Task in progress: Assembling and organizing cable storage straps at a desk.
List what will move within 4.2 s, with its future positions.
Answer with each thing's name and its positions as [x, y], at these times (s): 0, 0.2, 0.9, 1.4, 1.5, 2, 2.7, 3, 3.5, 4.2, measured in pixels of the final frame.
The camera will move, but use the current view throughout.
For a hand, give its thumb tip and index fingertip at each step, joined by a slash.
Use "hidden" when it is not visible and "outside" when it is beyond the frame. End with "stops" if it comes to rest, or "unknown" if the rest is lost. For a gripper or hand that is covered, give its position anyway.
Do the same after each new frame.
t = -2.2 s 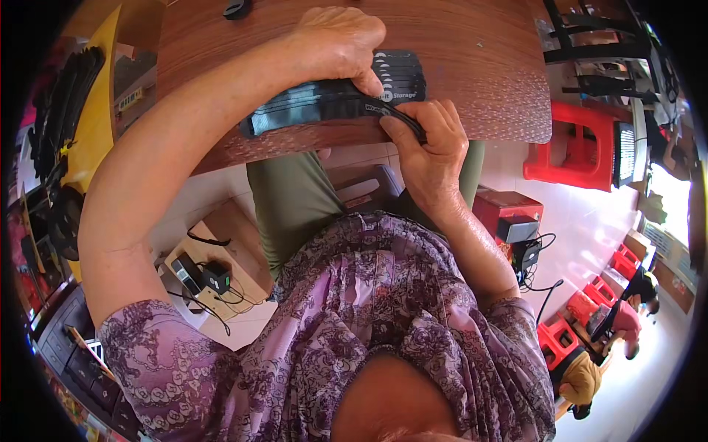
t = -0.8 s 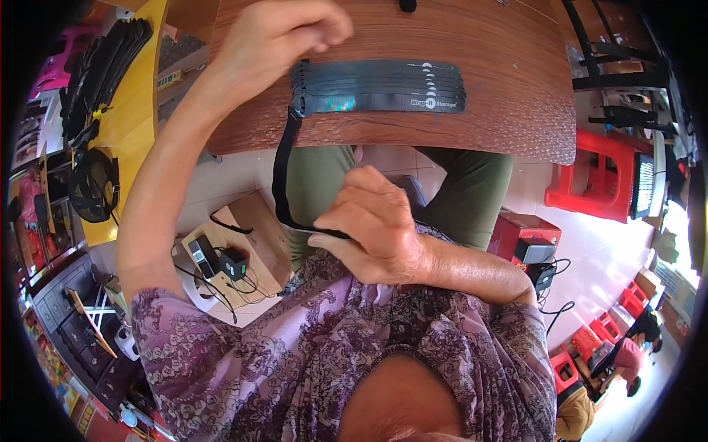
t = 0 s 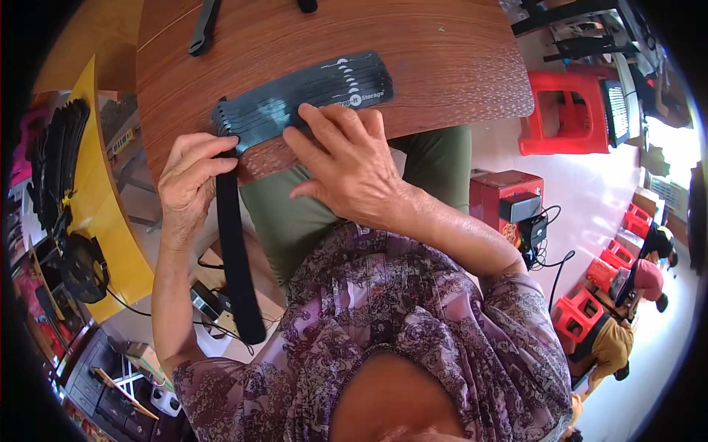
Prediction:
black hook-and-loop cable strap: [232, 249] [207, 247] [271, 184] [349, 193] [354, 194] [396, 162] [390, 140] [386, 143] [389, 140] [378, 176]
black hook-and-loop cable strap: [232, 249] [207, 247] [267, 184] [343, 189] [348, 190] [393, 160] [385, 140] [382, 142] [385, 139] [374, 173]
left hand: [231, 171]/[231, 160] [229, 176]/[225, 169] [258, 257]/[242, 257] [298, 266]/[306, 256] [298, 259]/[315, 248] [351, 223]/[356, 209] [374, 204]/[384, 174] [364, 205]/[375, 172] [378, 196]/[384, 176] [340, 233]/[338, 219]
right hand: [305, 203]/[298, 132] [306, 196]/[297, 133] [311, 247]/[300, 172] [372, 175]/[373, 183] [384, 167]/[385, 175] [424, 162]/[436, 144] [379, 228]/[400, 178] [383, 231]/[403, 185] [386, 226]/[405, 181] [401, 150]/[396, 150]

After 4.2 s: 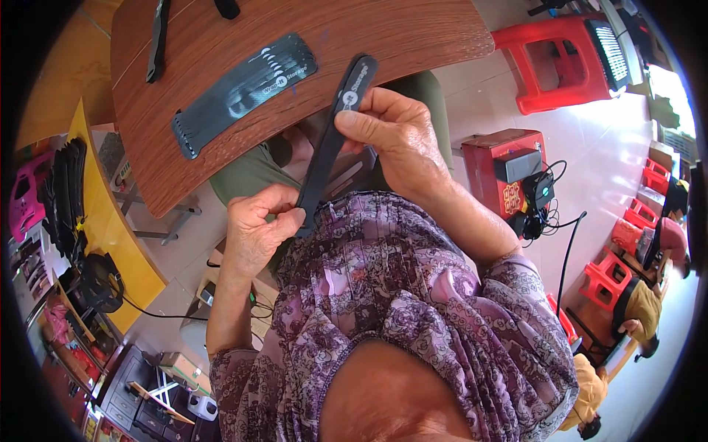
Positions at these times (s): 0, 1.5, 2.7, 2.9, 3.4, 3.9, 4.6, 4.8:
black hook-and-loop cable strap: [329, 149] [298, 227] [287, 234] [282, 238] [290, 235] [298, 253] [282, 250] [286, 252]
black hook-and-loop cable strap: [324, 147] [293, 227] [281, 233] [277, 236] [285, 234] [294, 252] [277, 249] [281, 251]
left hand: [304, 212]/[302, 200] [293, 156]/[305, 165] [291, 163]/[297, 166] [289, 159]/[295, 160] [293, 160]/[302, 165] [306, 172]/[306, 173] [281, 167]/[289, 171] [286, 169]/[293, 172]
right hand: [341, 117]/[340, 120] [322, 168]/[325, 163] [318, 169]/[320, 162] [317, 169]/[315, 153] [324, 166]/[317, 152] [329, 172]/[329, 164] [306, 171]/[303, 154] [308, 177]/[308, 160]

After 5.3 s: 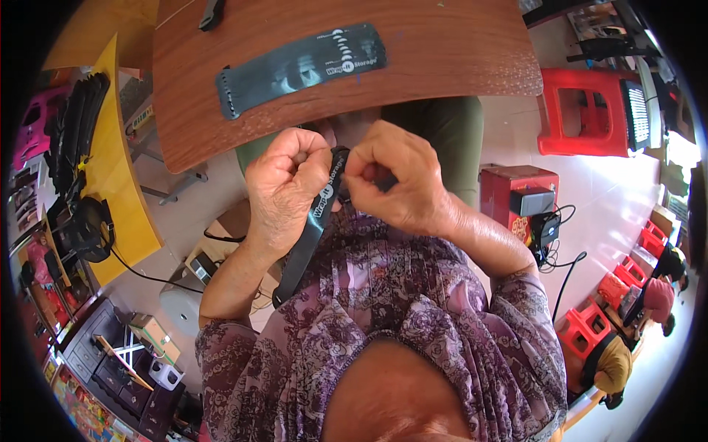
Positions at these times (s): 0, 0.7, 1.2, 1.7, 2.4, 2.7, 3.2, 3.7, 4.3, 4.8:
black hook-and-loop cable strap: [311, 232] [309, 224] [307, 224] [309, 230] [298, 245] [297, 246] [299, 242] [282, 206] [301, 237] [289, 240]
black hook-and-loop cable strap: [306, 230] [303, 222] [302, 222] [303, 227] [292, 242] [291, 242] [293, 240] [280, 206] [297, 236] [287, 238]
left hand: [329, 153]/[329, 157] [322, 142]/[325, 142] [325, 156]/[331, 155] [321, 149]/[330, 154] [334, 155]/[341, 164] [335, 158]/[344, 166] [328, 155]/[334, 160] [300, 131]/[303, 134] [316, 161]/[317, 157] [327, 162]/[330, 165]
right hand: [354, 176]/[359, 168] [351, 151]/[362, 140] [352, 160]/[361, 154] [349, 163]/[353, 145] [355, 167]/[362, 153] [354, 168]/[365, 155] [354, 170]/[356, 151] [342, 213]/[341, 218] [346, 160]/[351, 151] [352, 178]/[354, 175]

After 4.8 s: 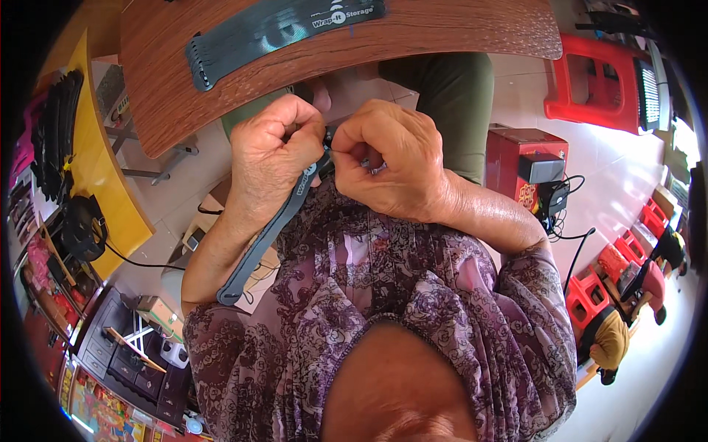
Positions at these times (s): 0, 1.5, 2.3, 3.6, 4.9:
black hook-and-loop cable strap: [279, 223] [291, 239] [178, 67] outside hidden
black hook-and-loop cable strap: [275, 221] [254, 132] [111, 71] [55, 80] [125, 51]
left hand: [317, 130]/[321, 133] [234, 27]/[240, 36] [63, 70]/[66, 67] unknown
right hand: [347, 147]/[349, 144] [347, 309]/[355, 309] [385, 241]/[400, 251] outside/[320, 35] unknown

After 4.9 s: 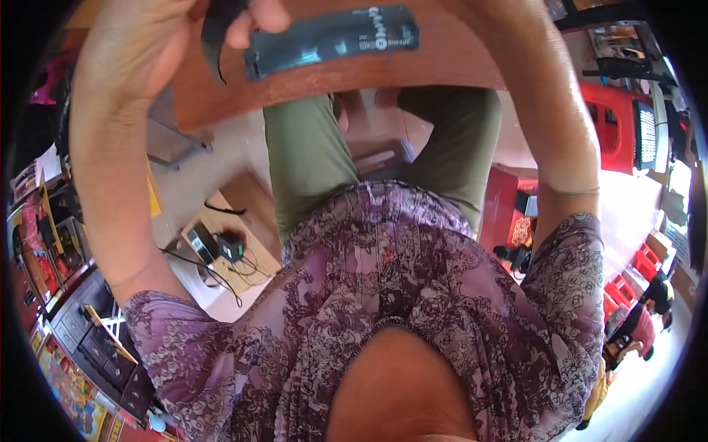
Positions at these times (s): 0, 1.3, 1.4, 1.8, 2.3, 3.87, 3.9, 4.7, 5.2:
black hook-and-loop cable strap: [218, 24] [339, 80] [335, 78] stops
left hand: outside [248, 103]/[251, 97] [249, 100]/[251, 99] [253, 97]/[251, 96] [251, 92]/[253, 94] [248, 91]/[250, 94] [250, 90]/[253, 94] [253, 89]/[255, 93] [242, 90]/[244, 95]
right hand: outside [428, 66]/[427, 64] [431, 68]/[430, 64] [433, 65]/[434, 64] [431, 67]/[431, 64] [432, 65]/[433, 65] [433, 64]/[434, 65] [433, 64]/[435, 66] [424, 65]/[426, 64]

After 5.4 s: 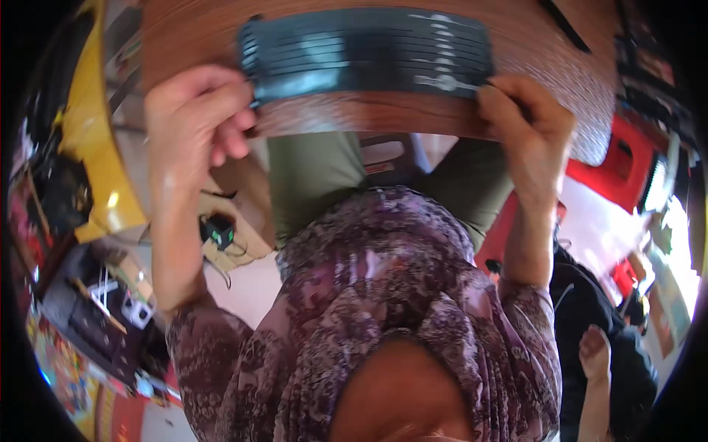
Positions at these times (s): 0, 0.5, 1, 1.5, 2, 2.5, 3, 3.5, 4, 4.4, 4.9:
left hand: [242, 85]/[244, 89] [249, 85]/[249, 89] [249, 85]/[248, 87] [226, 81]/[231, 88] [223, 79]/[227, 90] [227, 78]/[228, 89] [234, 83]/[235, 90] [246, 84]/[246, 88] [250, 87]/[247, 90] [247, 80]/[235, 77] [238, 77]/[226, 76]
right hand: [488, 93]/[487, 89] [488, 85]/[487, 87] [489, 85]/[486, 86] [470, 85]/[475, 85] [476, 90]/[479, 88] [476, 88]/[482, 91] [478, 88]/[483, 95] [487, 87]/[491, 92] [482, 80]/[489, 93] [478, 81]/[483, 91] [479, 85]/[488, 102]

